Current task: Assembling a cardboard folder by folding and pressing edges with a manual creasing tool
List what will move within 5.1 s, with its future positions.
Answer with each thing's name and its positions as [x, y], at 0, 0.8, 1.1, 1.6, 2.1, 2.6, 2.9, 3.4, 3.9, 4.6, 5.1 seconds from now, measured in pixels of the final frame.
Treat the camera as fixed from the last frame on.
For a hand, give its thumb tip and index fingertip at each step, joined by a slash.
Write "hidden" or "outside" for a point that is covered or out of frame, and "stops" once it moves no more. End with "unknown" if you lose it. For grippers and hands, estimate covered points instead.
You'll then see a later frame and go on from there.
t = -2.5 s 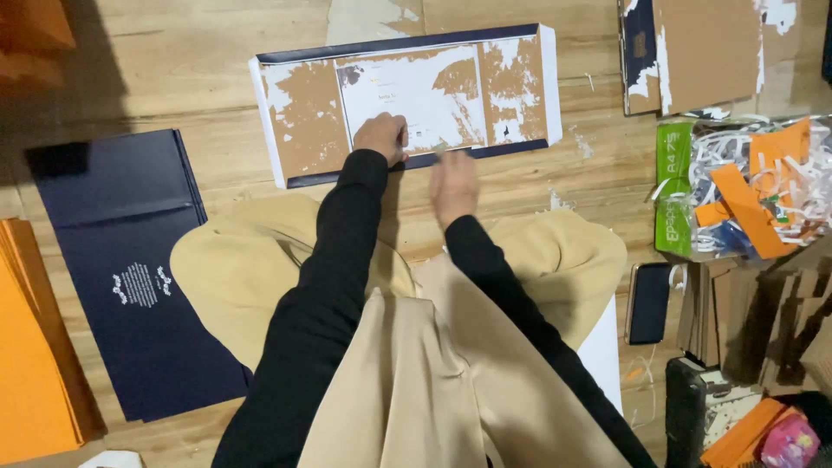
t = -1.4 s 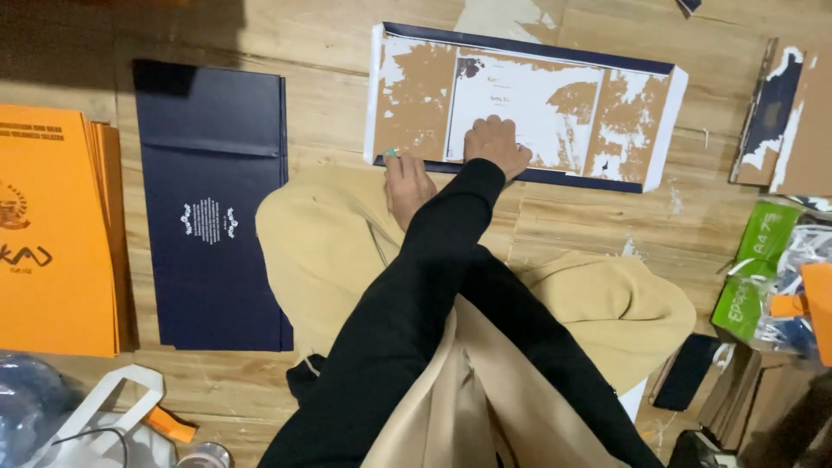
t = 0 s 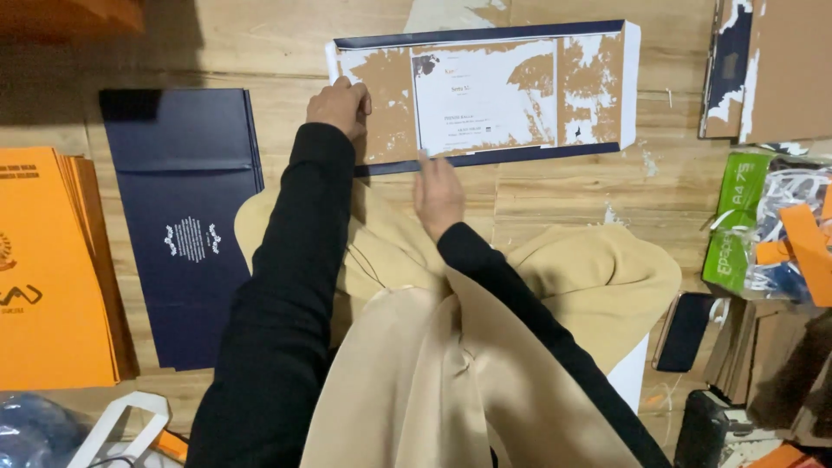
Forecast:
navy-edged cardboard folder with brown and white panels: [484, 96] [487, 96] [483, 94] [478, 93] [492, 101] [469, 99] [457, 73] [468, 41] [475, 43] [473, 44] [470, 50]
small green creasing tool: [424, 166] [400, 166] [565, 149] [566, 148] [669, 186] [669, 186] [669, 186] [669, 186] [669, 186] [669, 186] [487, 188]
left hand: [355, 122]/[363, 112] [362, 134]/[364, 96] [355, 106]/[359, 94] [353, 113]/[357, 93] [515, 197]/[528, 156] [471, 191]/[489, 161] [450, 180]/[475, 132] [455, 191]/[470, 167] [467, 186]/[462, 173] [466, 175]/[459, 165] [461, 165]/[459, 159]
right hand: [419, 174]/[421, 152] [405, 177]/[392, 160] [567, 155]/[568, 141] [561, 157]/[565, 146] [643, 87]/[655, 62] [569, 107]/[575, 101] [561, 99]/[568, 90] [536, 124]/[538, 117] [494, 187]/[501, 165] [606, 149]/[655, 127] [478, 187]/[482, 170]

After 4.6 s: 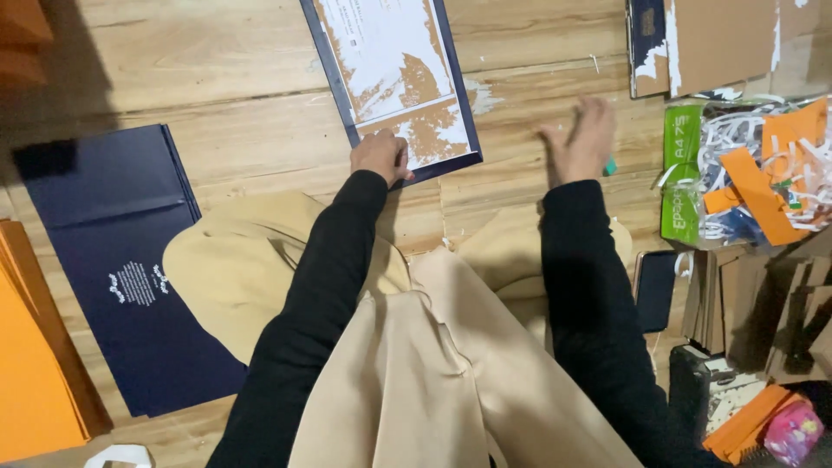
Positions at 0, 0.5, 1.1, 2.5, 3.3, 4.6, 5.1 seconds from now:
navy-edged cardboard folder with brown and white panels: [387, 45] [386, 52] [386, 55] [382, 44] [361, 41] [393, 56] [393, 58]
small green creasing tool: [607, 160] [423, 186] hidden [534, 147] [535, 161] stops
left hand: [409, 175]/[400, 167] [403, 166]/[399, 161] [401, 166]/[400, 162] [402, 135]/[392, 137] [309, 102]/[296, 86] [401, 186]/[405, 182] [408, 191]/[400, 178]
right hand: [537, 128]/[577, 99] [419, 186]/[420, 169] [393, 204]/[393, 195] [522, 141]/[545, 134] [456, 168]/[474, 137] [427, 184]/[445, 161] [422, 192]/[432, 177]

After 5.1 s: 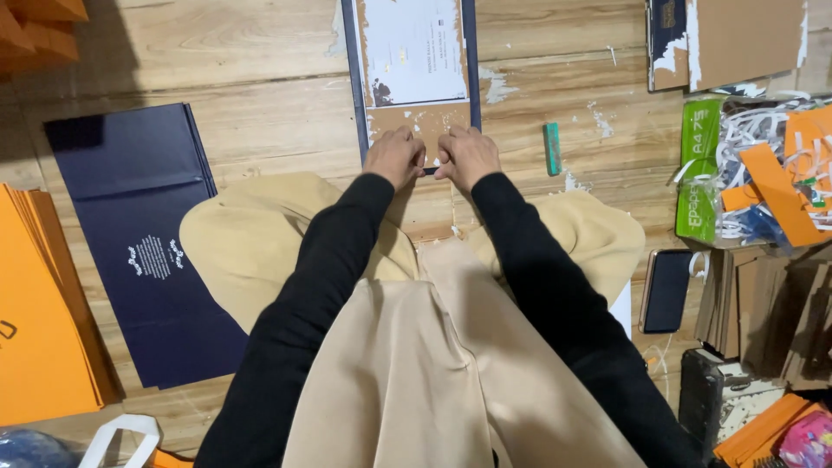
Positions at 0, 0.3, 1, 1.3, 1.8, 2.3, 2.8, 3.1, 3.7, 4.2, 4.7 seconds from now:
small green creasing tool: [553, 148] [553, 148] [553, 142] [485, 149] [507, 149] [451, 176] [438, 178] [429, 179] [411, 183] [406, 186] [389, 185]
left hand: [421, 175]/[414, 162] [424, 177]/[416, 165] [430, 166]/[424, 161] [431, 159]/[424, 156] [426, 157]/[424, 154] [425, 157]/[424, 154] [425, 144]/[425, 147] [426, 143]/[427, 145] [417, 146]/[425, 151] [380, 173]/[384, 137] [379, 169]/[383, 134]
right hand: [436, 176]/[447, 161] [450, 177]/[452, 156] [524, 137]/[569, 113] [478, 159]/[496, 134] [499, 157]/[511, 129] [452, 185]/[450, 161] [396, 203]/[395, 183] [400, 207]/[393, 185] [408, 187]/[410, 171] [404, 196]/[403, 176] [392, 195]/[388, 181]

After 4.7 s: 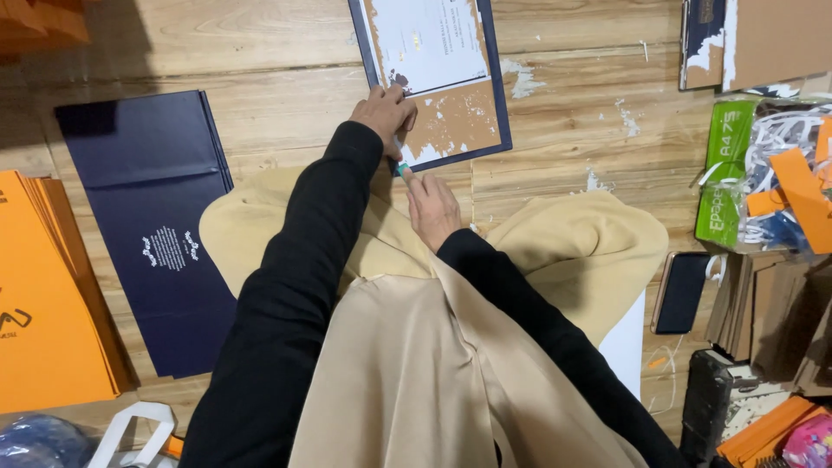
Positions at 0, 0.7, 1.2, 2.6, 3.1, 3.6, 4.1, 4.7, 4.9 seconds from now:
navy-edged cardboard folder with brown and white panels: [425, 26] [425, 22] [426, 19] [432, 20] [431, 20] [432, 20] [432, 20] [428, 10] [432, 10]
small green creasing tool: [408, 178] [501, 168] [507, 172] [507, 172] [499, 163] [496, 159] [401, 170] [510, 147] [428, 165]
left hand: [397, 161]/[402, 124] [403, 174]/[407, 155] [394, 166]/[392, 150] [400, 158]/[399, 147] [388, 160]/[397, 141] [389, 163]/[396, 142] [390, 148]/[397, 142] [390, 139]/[397, 139] [391, 136]/[399, 139]
right hand: [412, 189]/[408, 175] [494, 178]/[508, 154] [418, 169]/[425, 156] [427, 148]/[433, 136] [495, 178]/[504, 160] [494, 172]/[502, 154] [395, 187]/[390, 169] [503, 152]/[511, 134] [426, 173]/[423, 153]

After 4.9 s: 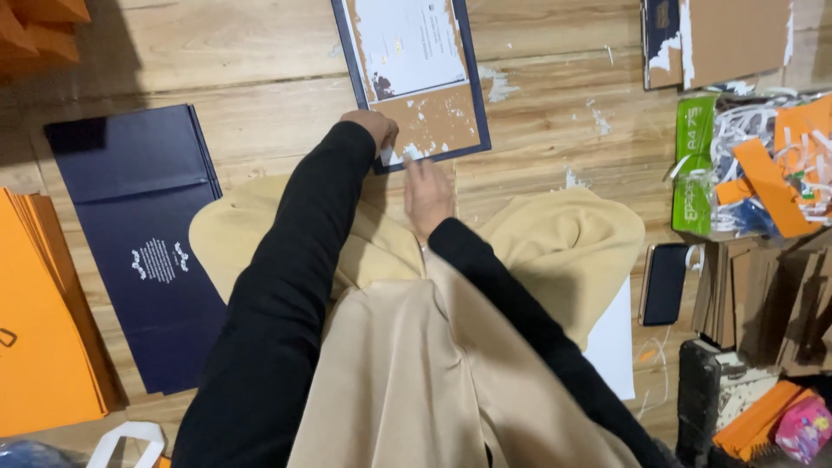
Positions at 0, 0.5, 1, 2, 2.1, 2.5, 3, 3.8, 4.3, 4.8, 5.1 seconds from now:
small green creasing tool: [411, 169] [399, 177] [402, 164] [407, 165] [409, 155] [391, 159] [383, 172] [418, 154] [431, 162] [473, 156] [434, 162]
left hand: [375, 145]/[383, 148] [378, 144]/[384, 147] [374, 148]/[380, 151] [380, 146]/[387, 148] [378, 143]/[382, 149] [374, 152]/[374, 140] [374, 153]/[374, 139] [372, 147]/[375, 139] [370, 131]/[377, 129] stops
right hand: [409, 178]/[406, 159] [396, 187]/[401, 171] [417, 173]/[403, 163] [420, 171]/[410, 167] [421, 162]/[411, 156] [400, 164]/[397, 159] [395, 178]/[391, 176] [417, 161]/[416, 148] [438, 179]/[428, 163] [469, 158]/[475, 136] [432, 172]/[429, 158]

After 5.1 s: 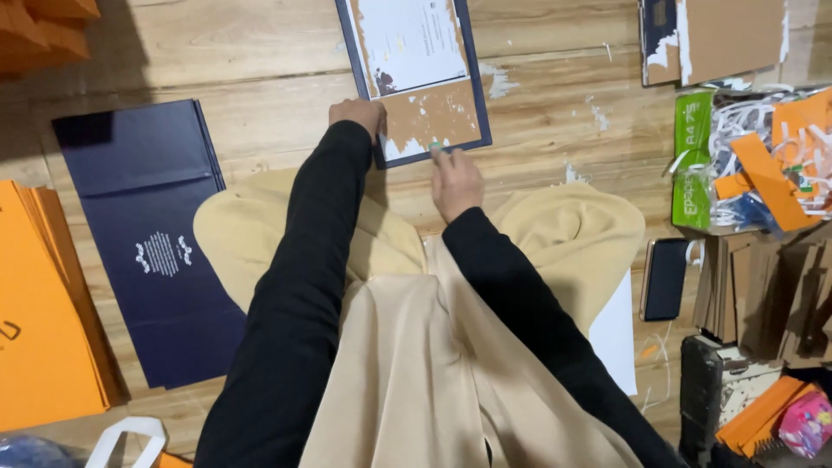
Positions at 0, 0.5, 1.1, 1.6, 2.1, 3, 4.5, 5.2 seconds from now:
navy-edged cardboard folder with brown and white panels: [408, 23] [409, 24] [411, 25] [454, 45] [453, 43] [451, 34] [455, 42] [457, 41]
small green creasing tool: [438, 157] [398, 167] [486, 145] [470, 172] [431, 140] [565, 45] [398, 17] [410, 4]
left hand: [372, 130]/[378, 127] [375, 127]/[381, 125] [375, 116]/[368, 117] [373, 61]/[370, 32] [398, 137]/[383, 67] [393, 140]/[385, 72] [372, 146]/[388, 79] [382, 144]/[390, 79]
right hand: [436, 168]/[433, 153] [399, 181]/[393, 162] [478, 153]/[488, 141] [464, 180]/[476, 153] [438, 152]/[417, 129] [561, 55]/[565, 29] [409, 28]/[393, 6] [410, 22]/[404, 3]

